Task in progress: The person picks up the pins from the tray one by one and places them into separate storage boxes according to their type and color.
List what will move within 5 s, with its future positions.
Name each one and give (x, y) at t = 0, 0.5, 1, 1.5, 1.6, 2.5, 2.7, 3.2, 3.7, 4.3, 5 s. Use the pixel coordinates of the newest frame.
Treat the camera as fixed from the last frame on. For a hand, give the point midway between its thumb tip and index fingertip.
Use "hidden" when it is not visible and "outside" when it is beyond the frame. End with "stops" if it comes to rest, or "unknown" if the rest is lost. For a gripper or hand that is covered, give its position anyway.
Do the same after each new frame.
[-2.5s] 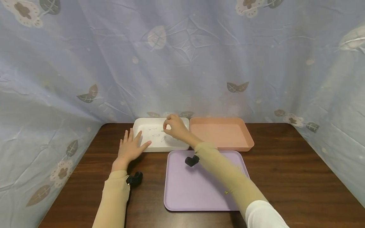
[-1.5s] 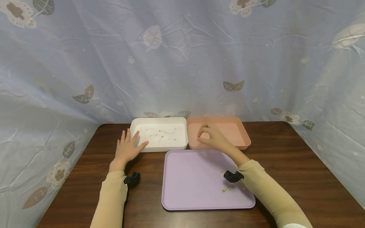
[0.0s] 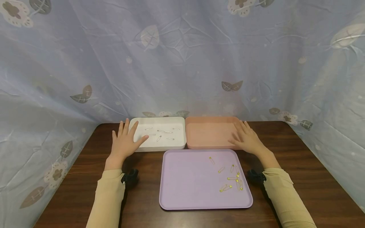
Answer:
small gold safety pin: (212, 160) (212, 160) (212, 160) (212, 160) (212, 160) (212, 162) (212, 162) (212, 163) (209, 153) (203, 135) (200, 126)
left hand: (143, 129) (166, 130) (188, 142) (205, 152) (207, 153) (209, 159) (208, 160) (206, 162) (204, 153) (200, 134) (196, 126)

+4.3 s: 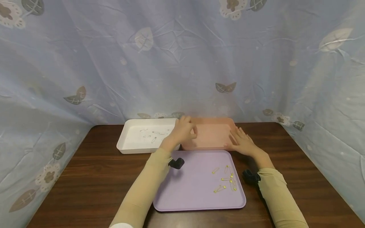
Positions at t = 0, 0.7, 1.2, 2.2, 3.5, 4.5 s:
small gold safety pin: (198, 136) (195, 127) (195, 127) hidden (194, 131) (194, 131)
left hand: (195, 135) (191, 127) (190, 127) (195, 130) (214, 173) (211, 164)

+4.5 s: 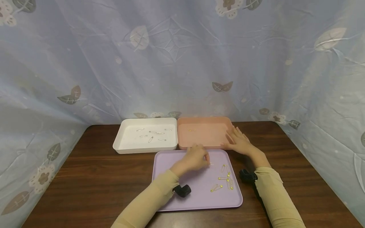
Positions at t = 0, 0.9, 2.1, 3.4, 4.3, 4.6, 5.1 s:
small gold safety pin: (210, 163) (192, 137) hidden (187, 134) stops
left hand: (208, 164) (191, 135) (187, 131) (200, 151) (211, 189) (210, 190) (209, 186)

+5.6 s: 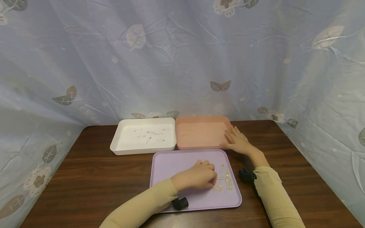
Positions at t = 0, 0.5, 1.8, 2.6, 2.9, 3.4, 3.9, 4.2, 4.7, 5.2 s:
gold safety pin: (216, 187) (216, 186) (203, 146) (200, 133) hidden hidden hidden hidden hidden (197, 133)
left hand: (211, 186) (210, 185) (200, 144) (199, 132) (198, 131) (197, 129) (197, 130) (197, 134) (204, 146) (217, 169)

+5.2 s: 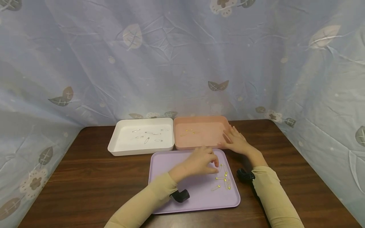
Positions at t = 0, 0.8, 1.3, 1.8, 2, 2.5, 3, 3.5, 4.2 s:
gold safety pin: (216, 188) (216, 188) (218, 191) (216, 182) (210, 174) (202, 154) (195, 143) (193, 137) (190, 135)
left hand: (215, 169) (212, 188) (211, 188) (208, 178) (205, 172) (199, 155) (194, 143) (192, 135) (188, 134)

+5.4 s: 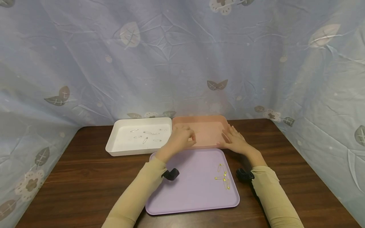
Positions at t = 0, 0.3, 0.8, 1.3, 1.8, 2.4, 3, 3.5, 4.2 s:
gold safety pin: (219, 178) (219, 178) (219, 178) (219, 178) (220, 181) (220, 182) (210, 164) (202, 149) (199, 138)
left hand: (193, 141) (201, 148) (214, 164) (216, 178) (214, 179) (211, 178) (206, 164) (198, 149) (197, 137)

